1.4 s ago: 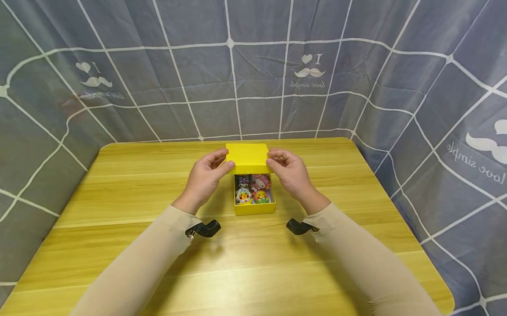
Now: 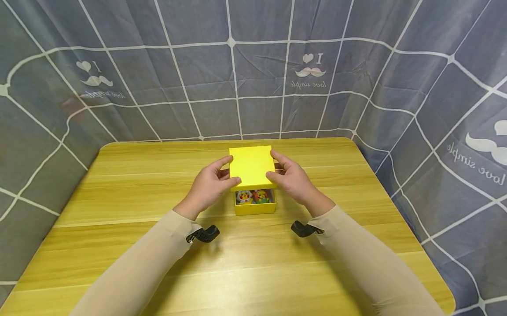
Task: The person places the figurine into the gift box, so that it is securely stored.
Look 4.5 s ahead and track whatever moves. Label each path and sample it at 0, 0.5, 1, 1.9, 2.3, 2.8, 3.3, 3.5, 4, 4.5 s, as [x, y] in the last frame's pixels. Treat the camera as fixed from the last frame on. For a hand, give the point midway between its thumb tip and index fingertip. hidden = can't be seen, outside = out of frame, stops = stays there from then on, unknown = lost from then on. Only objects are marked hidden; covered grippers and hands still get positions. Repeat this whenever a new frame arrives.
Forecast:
yellow gift box lid: [252, 168] [253, 175] [253, 179] [254, 182] [254, 184] [254, 186] stops
left hand: [235, 167] [236, 173] [237, 178] [238, 181] [238, 182] [239, 186] [239, 187] stops
right hand: [266, 162] [266, 169] [266, 173] [266, 177] [266, 178] [266, 180] [266, 183] stops

